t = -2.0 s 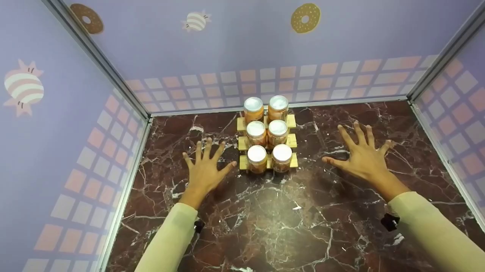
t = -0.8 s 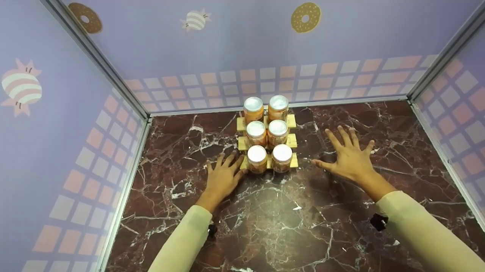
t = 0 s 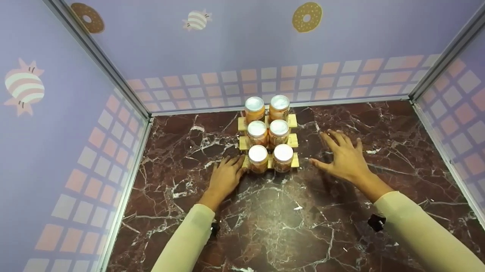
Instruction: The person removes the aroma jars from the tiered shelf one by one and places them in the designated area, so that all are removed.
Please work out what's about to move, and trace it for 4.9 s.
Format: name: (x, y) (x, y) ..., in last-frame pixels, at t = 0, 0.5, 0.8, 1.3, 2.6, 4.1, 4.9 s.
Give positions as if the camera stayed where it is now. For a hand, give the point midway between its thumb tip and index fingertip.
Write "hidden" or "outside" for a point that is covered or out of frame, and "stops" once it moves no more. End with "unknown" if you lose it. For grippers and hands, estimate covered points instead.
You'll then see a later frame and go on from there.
orange jar with white lid: (283, 158) (283, 158) (283, 158) (283, 158) (283, 157) (295, 156) (310, 151)
right hand: (313, 143) (307, 146) (302, 150) (293, 153) (281, 153) (294, 152) (310, 146)

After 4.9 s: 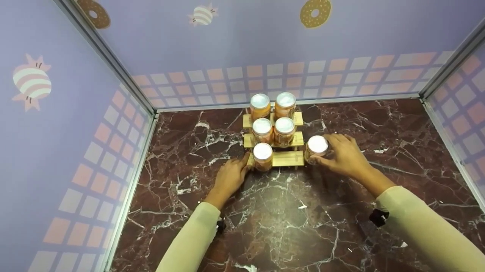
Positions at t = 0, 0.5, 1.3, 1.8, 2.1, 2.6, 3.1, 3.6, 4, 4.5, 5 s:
orange jar with white lid: (316, 150) (320, 145) (320, 142) stops
right hand: (316, 145) (319, 141) (319, 138) (319, 137) (319, 137) (319, 137) (318, 136) (316, 136) (314, 135) (306, 140) (296, 149)

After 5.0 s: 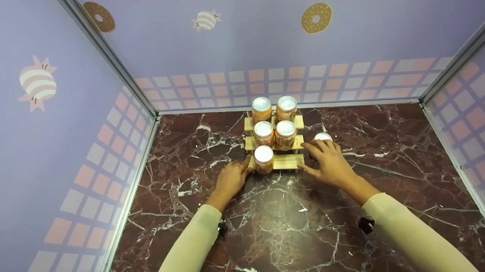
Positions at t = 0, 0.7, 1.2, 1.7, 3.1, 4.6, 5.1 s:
orange jar with white lid: (264, 159) (264, 159) (264, 159) (264, 159) (263, 159) (270, 159) (278, 158)
right hand: (297, 152) (282, 161) (273, 160) (266, 159) (259, 156) (265, 157) (273, 158)

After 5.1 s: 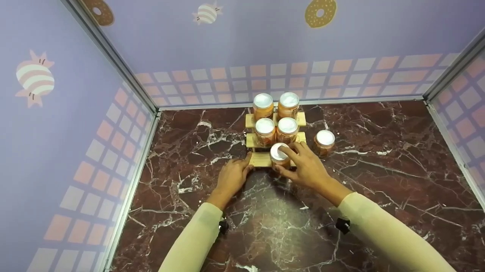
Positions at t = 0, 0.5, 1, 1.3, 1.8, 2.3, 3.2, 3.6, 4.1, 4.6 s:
orange jar with white lid: (280, 156) (294, 157) (303, 155) (308, 153) (317, 152) (324, 153) (334, 154) (340, 152) (345, 145) (345, 142)
right hand: (275, 155) (288, 155) (297, 153) (303, 152) (312, 150) (318, 150) (329, 152) (335, 149) (340, 142) (342, 139)

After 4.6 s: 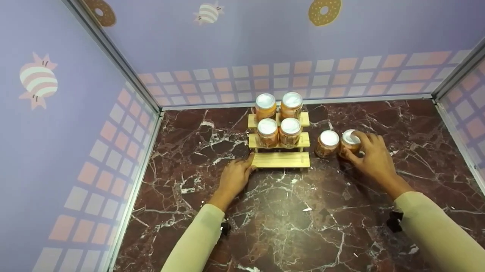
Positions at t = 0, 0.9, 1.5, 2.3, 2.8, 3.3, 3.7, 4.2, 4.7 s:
right hand: (346, 139) (345, 139) (345, 138) (345, 139) (344, 136) (339, 132) (327, 133) (312, 134) (301, 134)

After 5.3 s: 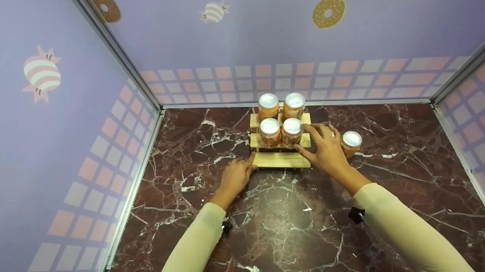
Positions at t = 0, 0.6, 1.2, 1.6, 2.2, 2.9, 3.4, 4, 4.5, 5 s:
orange jar with white lid: (292, 132) (292, 132) (292, 131) (291, 131) (291, 132) (300, 132) (311, 134) (318, 139) (321, 143) (324, 145)
right hand: (296, 133) (290, 133) (288, 131) (287, 131) (287, 131) (296, 131) (307, 134) (314, 139) (317, 142) (320, 145)

